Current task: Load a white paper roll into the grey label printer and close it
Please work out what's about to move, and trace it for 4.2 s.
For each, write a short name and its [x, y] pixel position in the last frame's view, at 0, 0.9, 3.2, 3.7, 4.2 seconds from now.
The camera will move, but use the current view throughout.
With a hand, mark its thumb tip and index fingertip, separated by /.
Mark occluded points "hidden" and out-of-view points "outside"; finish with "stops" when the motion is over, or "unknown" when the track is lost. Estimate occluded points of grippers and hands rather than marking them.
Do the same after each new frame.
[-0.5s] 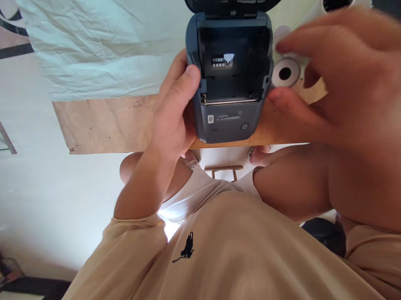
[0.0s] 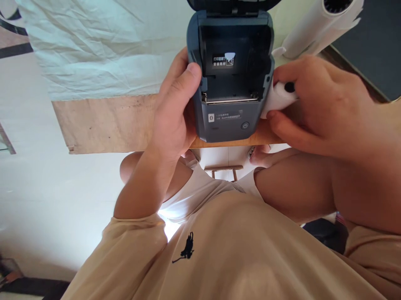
grey label printer: [230, 77] [231, 78] [231, 86] [234, 86] [235, 84]
small white paper roll: [280, 95] [288, 102] [232, 87] [237, 91] hidden
left hand: [199, 56]/[235, 57] [196, 50]/[222, 52] [240, 104]/[217, 31] [229, 119]/[229, 26] [237, 112]/[226, 64]
right hand: [279, 114]/[269, 84] [279, 115]/[269, 89] [243, 128]/[238, 121] unknown

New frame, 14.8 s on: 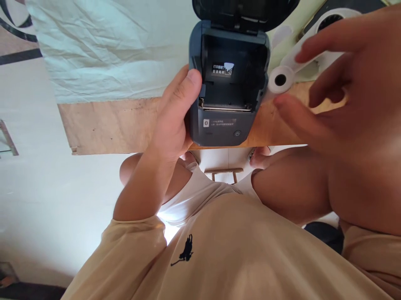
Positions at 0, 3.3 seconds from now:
left hand: [166, 49]/[213, 86] [219, 108]/[220, 74]
right hand: [277, 107]/[289, 62] [250, 107]/[273, 23]

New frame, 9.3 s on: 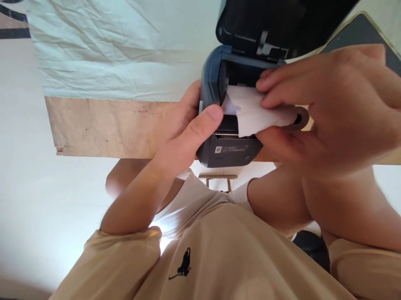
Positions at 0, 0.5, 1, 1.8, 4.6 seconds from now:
white paper roll with wide black core: [254, 107] [243, 111] hidden hidden [319, 78]
left hand: [220, 104]/[232, 87] [241, 78]/[222, 1] [235, 140]/[228, 56] [193, 78]/[234, 85] [207, 93]/[232, 81]

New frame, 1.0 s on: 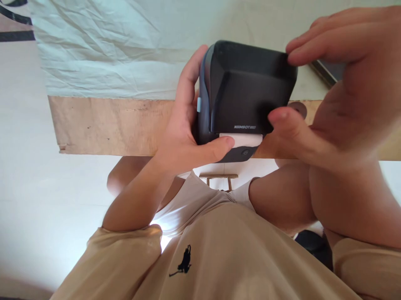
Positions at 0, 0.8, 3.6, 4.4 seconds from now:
left hand: [234, 135]/[227, 51] [191, 73]/[232, 80] [205, 87]/[231, 76] [219, 97]/[237, 75]
right hand: [277, 115]/[289, 65] [265, 116]/[270, 57] [287, 135]/[309, 99] [271, 133]/[282, 104]

